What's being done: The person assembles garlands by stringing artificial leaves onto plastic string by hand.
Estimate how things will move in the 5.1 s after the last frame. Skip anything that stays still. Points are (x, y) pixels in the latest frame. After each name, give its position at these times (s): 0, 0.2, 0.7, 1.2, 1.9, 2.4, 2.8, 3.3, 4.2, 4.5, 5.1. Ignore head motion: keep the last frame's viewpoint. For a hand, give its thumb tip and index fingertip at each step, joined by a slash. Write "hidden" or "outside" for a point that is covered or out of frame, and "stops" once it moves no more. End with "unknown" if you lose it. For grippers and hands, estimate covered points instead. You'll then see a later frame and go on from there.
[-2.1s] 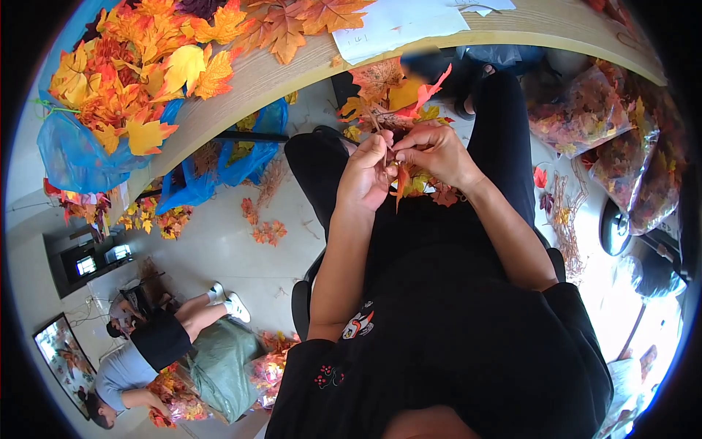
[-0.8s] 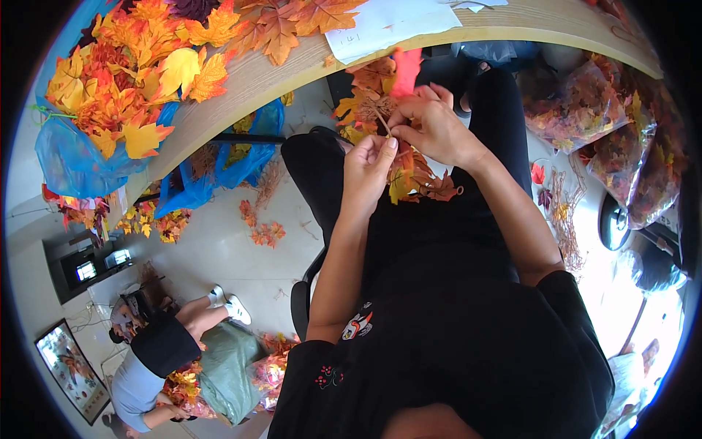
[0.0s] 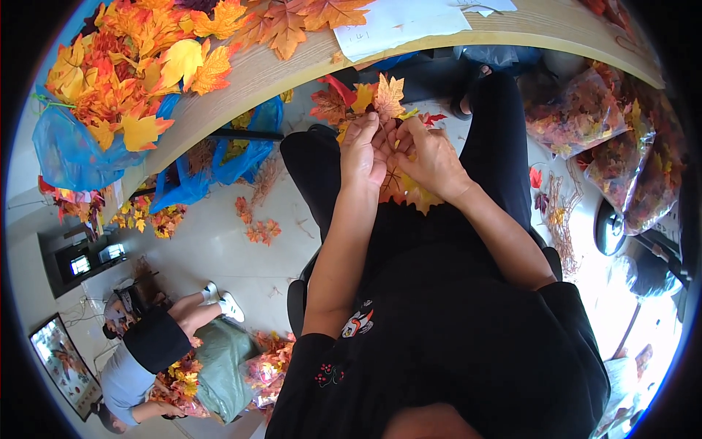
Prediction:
left hand: (373, 116)/(372, 114) (370, 113)/(369, 113) (379, 118)/(377, 114) (349, 111)/(349, 108) (389, 117)/(388, 119) (391, 119)/(390, 121) (388, 120)/(389, 122) (403, 123)/(402, 124) (327, 127)/(332, 119) (333, 128)/(341, 121) (324, 137)/(335, 137)
right hand: (404, 152)/(408, 139) (411, 146)/(406, 138) (404, 157)/(411, 154) (441, 128)/(440, 123) (416, 134)/(415, 127) (413, 136)/(413, 131) (413, 137)/(413, 132) (418, 135)/(419, 131) (455, 119)/(443, 115) (432, 105)/(417, 103) (396, 138)/(403, 131)

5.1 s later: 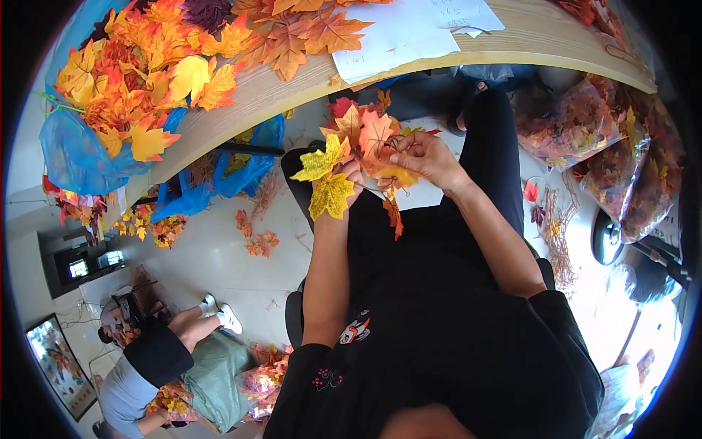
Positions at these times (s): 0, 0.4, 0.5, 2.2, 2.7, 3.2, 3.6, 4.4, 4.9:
autumn leaf garland: (367, 148) (366, 154) (366, 155) (244, 141) (119, 324) (170, 255) (152, 237) (146, 238) (146, 233)
metal hook on green cord: hidden hidden hidden hidden hidden hidden hidden (75, 107) (54, 159)
left hand: (323, 154)/(333, 155) (322, 152)/(331, 152) (320, 155)/(330, 153) (202, 184)/(210, 167) (132, 312)/(131, 300) (217, 293)/(211, 291) (53, 184)/(55, 173) (60, 205)/(64, 193) (61, 195)/(65, 181)

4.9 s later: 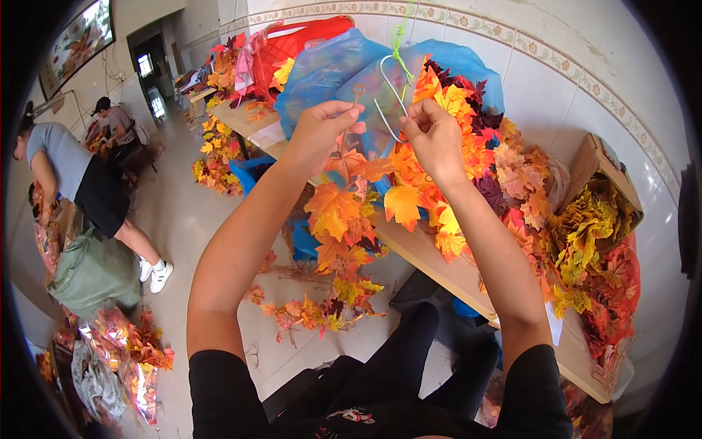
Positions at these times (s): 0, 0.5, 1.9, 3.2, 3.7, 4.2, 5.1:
autumn leaf garland: (340, 236) (338, 241) (355, 260) (345, 280) (353, 301) (329, 250) (314, 239)
metal hook on green cord: (391, 99) (405, 103) (426, 117) hidden hidden hidden (316, 97)
left hand: (353, 111)/(358, 109) (372, 124)/(378, 116) (397, 164)/(395, 173) (334, 112)/(341, 118) unknown
right hand: (406, 121)/(410, 119) (420, 123)/(423, 121) (415, 124)/(414, 123) (351, 314)/(360, 298) (367, 329)/(367, 327) (382, 261)/(381, 258) (361, 260)/(363, 254)

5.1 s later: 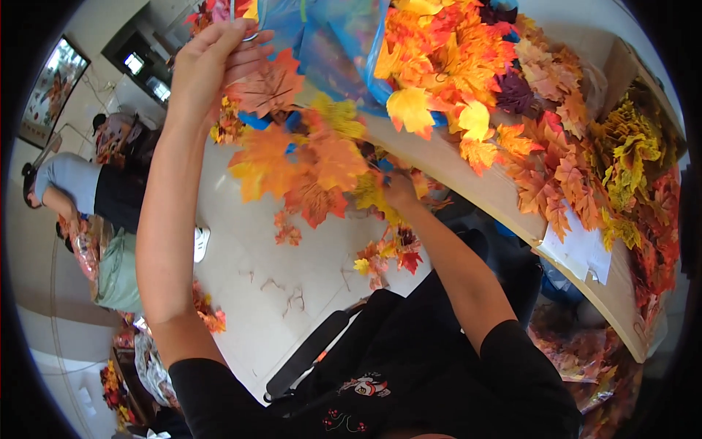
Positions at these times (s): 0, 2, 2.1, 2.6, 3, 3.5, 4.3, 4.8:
autumn leaf garland: (324, 170) (386, 181) (398, 187) (441, 219) (422, 222) stops
metal hook on green cord: (247, 20) (381, 21) (401, 25) (409, 26) (416, 26) (425, 27) stops
bare brown plastic vine: (647, 323) (647, 323) (647, 323) hidden (598, 362) (534, 303) (516, 343) (506, 353)
left hand: (234, 29)/(248, 30) (370, 40)/(352, 29) (396, 56)/(377, 39) (468, 157)/(470, 141) (584, 307)/(584, 298) (585, 266)/(584, 278) (578, 315)/(579, 311) (557, 357)/(560, 359)
right hand: (382, 183)/(383, 176) (590, 393)/(595, 388) (632, 371)/(648, 366) unknown

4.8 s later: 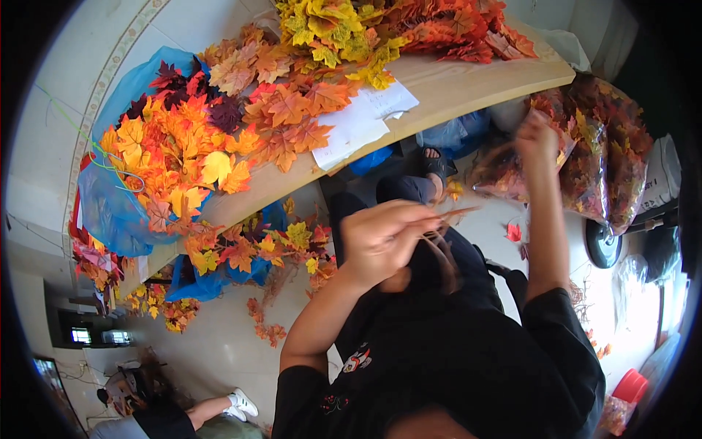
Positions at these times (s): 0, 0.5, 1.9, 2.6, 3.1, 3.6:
bare brown plastic vine: (441, 241) (367, 233) (308, 279) (370, 278) (315, 223) (283, 217)
left hand: (409, 211)/(411, 209) (325, 161)/(337, 159) (109, 298)/(120, 304) (107, 336)/(108, 328) (79, 272)/(88, 247) (90, 127)/(125, 89)
right hand: (534, 115)/(535, 119) (577, 125)/(574, 119) (508, 167)/(508, 171) (537, 169)/(536, 173) (505, 150)/(505, 149) (411, 215)/(409, 208)

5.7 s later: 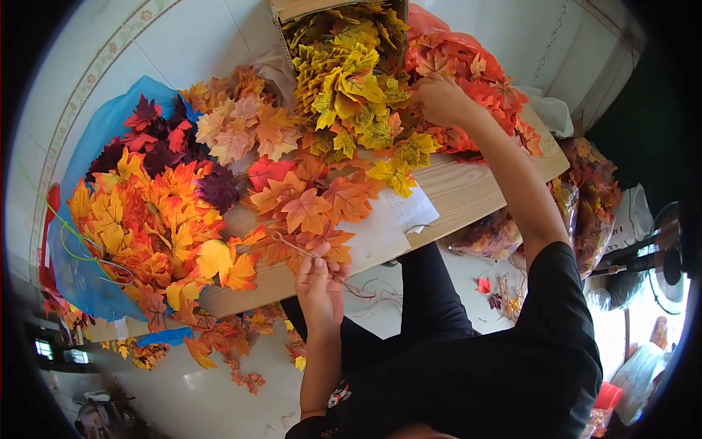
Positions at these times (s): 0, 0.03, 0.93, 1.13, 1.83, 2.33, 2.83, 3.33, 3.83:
bare brown plastic vine: (346, 283) (347, 284) (343, 295) (343, 296) (342, 298) (344, 303) stops
yellow leaf sprig: (410, 108) (408, 107) (421, 38) (386, 24) (376, 65) hidden hidden hidden hidden
bunch of yellow leaves: (415, 146) (415, 146) (415, 146) (415, 146) (415, 146) (398, 132) (365, 33) (342, 52) (336, 54)
left hand: (318, 260)/(325, 244) (318, 260)/(325, 245) (316, 270)/(325, 256) (317, 272)/(325, 258) (317, 272)/(324, 260) (320, 275)/(329, 265) (323, 273)/(331, 264) (320, 278)/(329, 268) (327, 278)/(335, 268)
right hand: (426, 101)/(415, 98) (426, 103)/(415, 99) (444, 24)/(435, 14) (418, 11)/(410, 1) (413, 72)/(402, 50) (421, 120)/(412, 113) (419, 24)/(408, 27) (367, 53)/(376, 55) (350, 68)/(371, 65)

